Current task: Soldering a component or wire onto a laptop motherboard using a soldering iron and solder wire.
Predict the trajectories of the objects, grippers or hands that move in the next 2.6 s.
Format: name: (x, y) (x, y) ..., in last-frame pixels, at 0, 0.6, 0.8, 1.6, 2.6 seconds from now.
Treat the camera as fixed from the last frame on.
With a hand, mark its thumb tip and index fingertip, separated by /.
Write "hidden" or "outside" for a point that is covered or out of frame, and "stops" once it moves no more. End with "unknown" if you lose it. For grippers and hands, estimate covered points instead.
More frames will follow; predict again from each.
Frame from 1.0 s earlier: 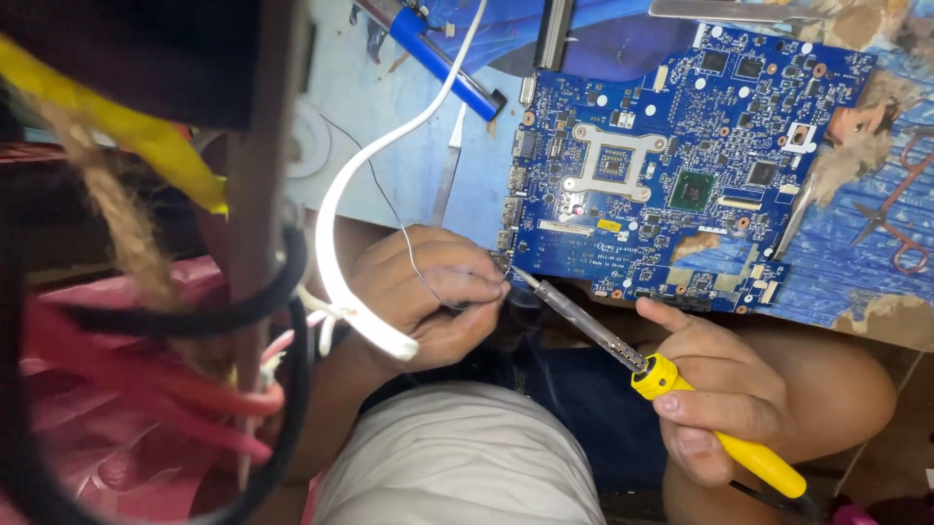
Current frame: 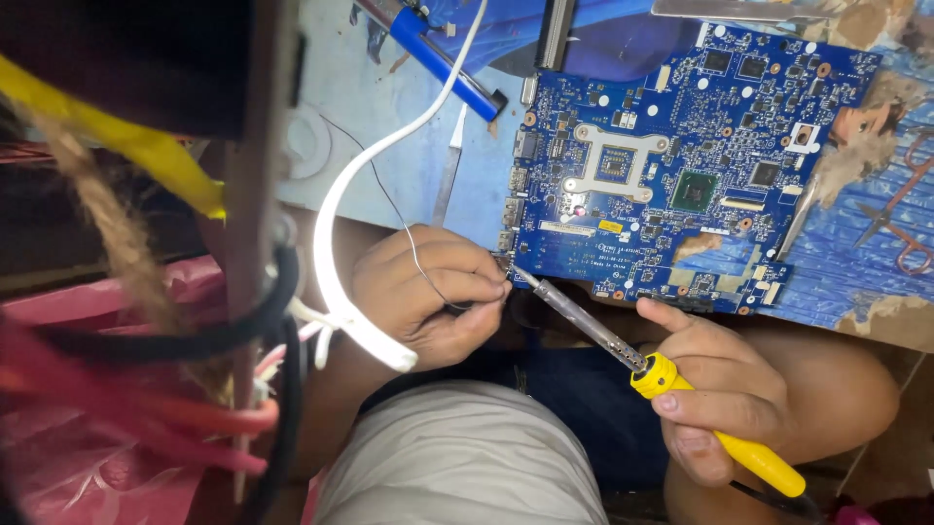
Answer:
left hand: (508, 287)/(497, 291) (491, 277)/(480, 282) (496, 276)/(484, 276) (507, 282)/(497, 288) (506, 279)/(497, 287)

